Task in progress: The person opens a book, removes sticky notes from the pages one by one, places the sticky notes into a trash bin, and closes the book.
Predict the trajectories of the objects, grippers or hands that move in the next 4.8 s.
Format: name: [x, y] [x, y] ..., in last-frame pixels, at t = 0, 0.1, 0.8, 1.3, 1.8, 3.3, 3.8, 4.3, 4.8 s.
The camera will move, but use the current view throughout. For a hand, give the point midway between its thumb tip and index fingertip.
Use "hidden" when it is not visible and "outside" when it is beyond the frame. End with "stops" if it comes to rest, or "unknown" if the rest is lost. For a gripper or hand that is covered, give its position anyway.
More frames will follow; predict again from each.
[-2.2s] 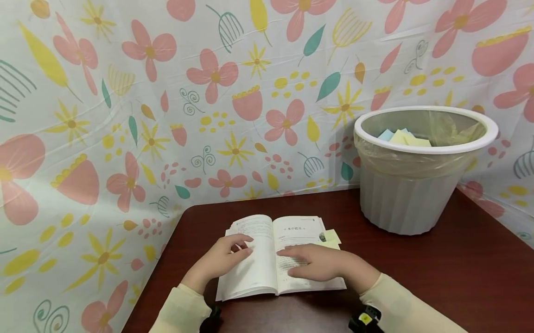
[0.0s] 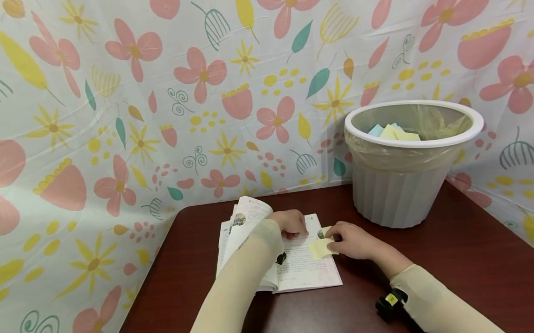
yellow sticky note: [321, 249] [321, 249] [322, 249] [320, 250] [319, 251] [319, 260] [318, 262] stops
right hand: [335, 243] [336, 242] [334, 242] [331, 246] [331, 250] [335, 264] [335, 266] [332, 267] [327, 259]

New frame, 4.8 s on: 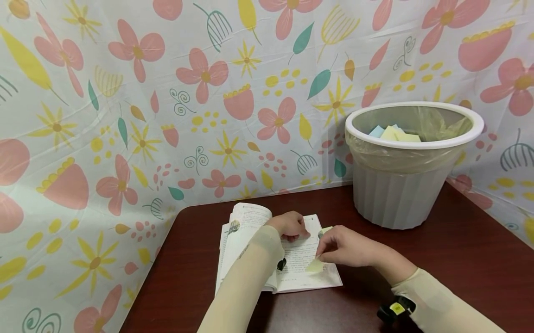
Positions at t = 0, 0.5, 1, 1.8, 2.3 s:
yellow sticky note: [317, 265] [320, 262] [321, 259] [348, 186] [373, 101]
right hand: [327, 260] [326, 250] [331, 244] [354, 168] [380, 90]

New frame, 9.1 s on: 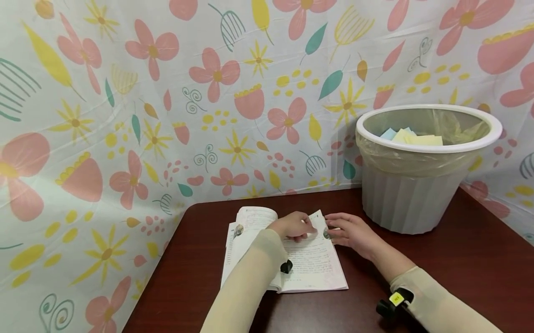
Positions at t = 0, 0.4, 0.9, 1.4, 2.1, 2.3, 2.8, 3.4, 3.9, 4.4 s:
left hand: [322, 230] [319, 215] [304, 211] [295, 226] [284, 224] [279, 222] [266, 218] [250, 218] [241, 222] [242, 234]
right hand: [337, 218] [338, 217] [333, 211] [317, 205] [288, 211] [280, 218] [269, 240] [264, 266] [266, 276] [266, 280]

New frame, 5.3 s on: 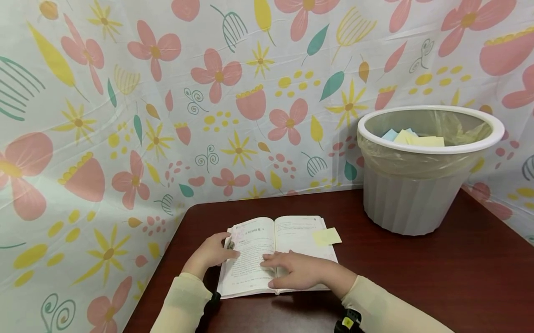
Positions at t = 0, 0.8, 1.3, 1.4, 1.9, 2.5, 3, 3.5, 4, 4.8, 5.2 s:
yellow sticky note: [327, 237] [327, 237] [327, 237] [327, 237] [327, 237] [327, 237] [332, 240] [332, 242] [331, 243] [338, 252] [338, 254]
left hand: [244, 244] [265, 240] [297, 244] [302, 245] [322, 245] [326, 247] stops
right hand: [274, 274] [291, 246] [320, 233] [324, 231] [336, 230] [336, 235] [341, 233] [341, 238] [342, 239] [340, 243] [339, 244]

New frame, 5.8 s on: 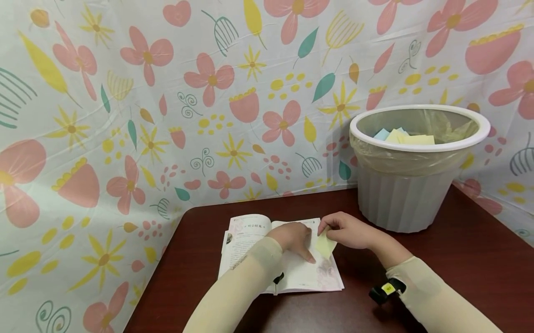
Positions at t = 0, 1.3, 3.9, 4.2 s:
yellow sticky note: [325, 245] [342, 151] [399, 137] [399, 137]
left hand: [322, 246] [326, 236] [328, 240] unknown
right hand: [332, 236] [349, 140] unknown

